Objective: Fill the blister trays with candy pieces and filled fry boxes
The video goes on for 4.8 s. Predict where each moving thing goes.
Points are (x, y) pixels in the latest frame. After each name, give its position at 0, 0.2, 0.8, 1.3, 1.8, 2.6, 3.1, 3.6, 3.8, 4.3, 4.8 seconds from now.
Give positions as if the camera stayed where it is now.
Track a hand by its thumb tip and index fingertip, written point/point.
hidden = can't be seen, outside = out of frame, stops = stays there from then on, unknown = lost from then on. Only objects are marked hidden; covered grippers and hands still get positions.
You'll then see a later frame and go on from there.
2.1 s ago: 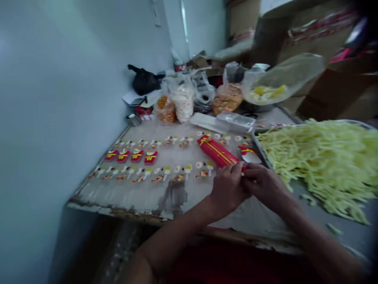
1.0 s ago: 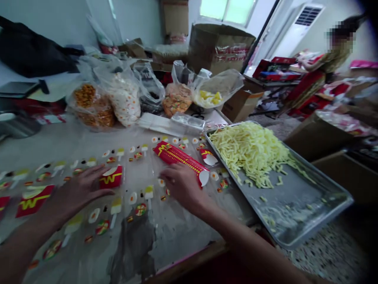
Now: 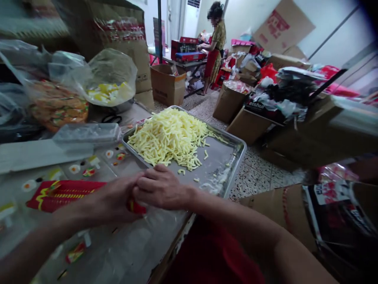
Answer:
red fry box with yellow W: (136, 205) (159, 188) (180, 170) (170, 168) (175, 170) (210, 175) (192, 180) (159, 177) (169, 176) (175, 172) (186, 169)
right hand: (139, 191)/(137, 192) (190, 167)/(188, 160) (214, 155)/(211, 151) (208, 159)/(207, 159) (206, 167)/(205, 168) (214, 175)/(212, 179) (202, 168)/(199, 166) (200, 167)/(199, 167) (193, 166)/(192, 167) (184, 169)/(183, 168) (197, 168)/(194, 169)

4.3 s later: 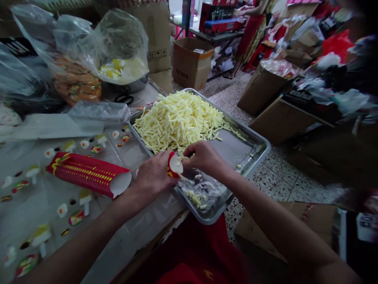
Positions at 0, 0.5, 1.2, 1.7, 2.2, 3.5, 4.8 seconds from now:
red fry box with yellow W: (174, 165) (188, 163) (199, 160) (202, 161) (200, 154) (98, 204) outside
left hand: (178, 175)/(175, 158) (198, 174)/(191, 158) (202, 169)/(198, 151) (203, 169)/(202, 152) (205, 164)/(199, 143) (132, 206)/(107, 176) (95, 202)/(101, 174)
right hand: (184, 163)/(183, 162) (196, 167)/(194, 166) (200, 163)/(199, 158) (204, 162)/(200, 161) (216, 130)/(222, 134) (106, 212)/(107, 200) (112, 185)/(121, 190)

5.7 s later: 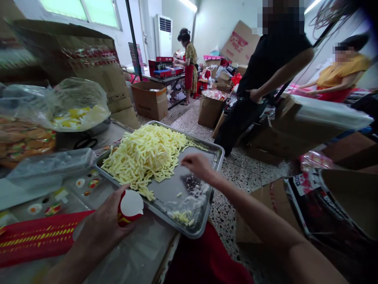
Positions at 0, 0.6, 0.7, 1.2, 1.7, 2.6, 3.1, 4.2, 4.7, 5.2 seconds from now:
red fry box with yellow W: (130, 207) (146, 196) (149, 190) (153, 188) (162, 188) (180, 183) (168, 175) (157, 187) (165, 190) (163, 191)
left hand: (136, 213)/(131, 185) (152, 203)/(145, 176) (156, 199)/(148, 172) (161, 196)/(153, 169) (167, 197)/(162, 171) (179, 193)/(176, 181) (177, 184)/(168, 167) (165, 196)/(158, 172) (173, 202)/(165, 175) (172, 201)/(163, 175)
right hand: (182, 164)/(181, 165) (194, 158)/(190, 157) (192, 161)/(188, 160) (181, 175)/(186, 175) (191, 167)/(188, 169) (184, 184)/(180, 188) (178, 168)/(174, 167) (182, 166)/(175, 161) (190, 165)/(191, 166) (193, 169)/(189, 157)

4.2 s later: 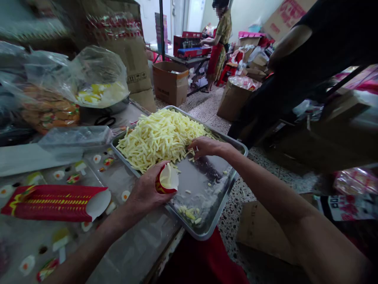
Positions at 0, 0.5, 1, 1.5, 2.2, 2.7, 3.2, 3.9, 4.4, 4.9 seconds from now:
red fry box with yellow W: (167, 179) (175, 183) (172, 184) (188, 172) (186, 169) (151, 154) (148, 159) (151, 170) (165, 179) (139, 199)
left hand: (174, 190)/(170, 163) (182, 197)/(177, 167) (181, 196)/(174, 167) (191, 184)/(188, 164) (193, 177)/(187, 161) (162, 167)/(150, 143) (161, 169)/(148, 147) (164, 181)/(152, 157) (171, 193)/(163, 168) (143, 216)/(128, 191)
right hand: (195, 159)/(188, 153) (205, 160)/(205, 161) (207, 165)/(204, 151) (204, 164)/(201, 159) (191, 165)/(187, 166) (154, 156)/(154, 150) (195, 176)/(186, 164) (192, 173)/(188, 171) (187, 173)/(181, 172) (136, 205)/(126, 205)

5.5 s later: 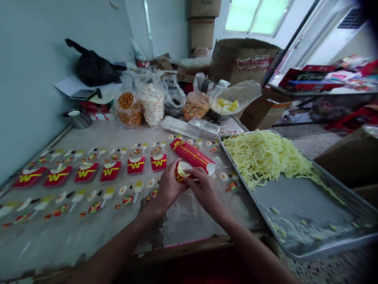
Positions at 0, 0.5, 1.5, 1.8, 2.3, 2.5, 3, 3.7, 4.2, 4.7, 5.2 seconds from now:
stack of nested red fry boxes: (193, 155) (195, 156) (149, 146) (141, 141) (141, 141) (141, 141) (141, 141) (151, 146) (161, 150) (197, 151) (241, 152)
red fry box with yellow W: (183, 172) (228, 167) (176, 151) (179, 151) stops
red fry box with yellow W: hidden hidden hidden hidden hidden hidden hidden hidden (185, 154) (234, 168) (253, 190)
left hand: (189, 181)/(181, 160) (183, 158)/(199, 148) (143, 160)/(146, 144) (136, 144)/(132, 136) (130, 153)/(127, 151) (134, 145)/(130, 144) (206, 74)/(209, 73) (161, 155)/(159, 142) (174, 162)/(182, 146) unknown
right hand: (187, 175)/(184, 173) (234, 162)/(231, 164) (177, 145)/(178, 146) (176, 145)/(176, 142) (180, 153)/(174, 151) (184, 148)/(179, 144) (199, 160)/(195, 156) (168, 141)/(169, 145) (188, 155)/(186, 159) (241, 172)/(239, 175) (293, 178)/(291, 178)

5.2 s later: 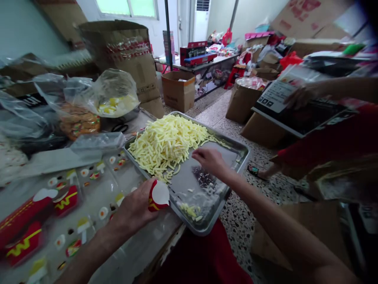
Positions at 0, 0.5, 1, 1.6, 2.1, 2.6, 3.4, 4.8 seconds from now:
red fry box with yellow W: (158, 196) (143, 205) (159, 197) (154, 192) (157, 192) (173, 180) hidden (169, 174)
left hand: (158, 206)/(160, 182) (144, 217)/(145, 189) (160, 209)/(159, 181) (162, 199)/(153, 171) (163, 201)/(159, 172) (178, 191)/(171, 173) unknown
right hand: (188, 158)/(189, 157) (202, 156)/(193, 141) (202, 176)/(193, 172) (203, 168)/(198, 167) (191, 179)/(193, 180) (190, 167)/(194, 168) unknown

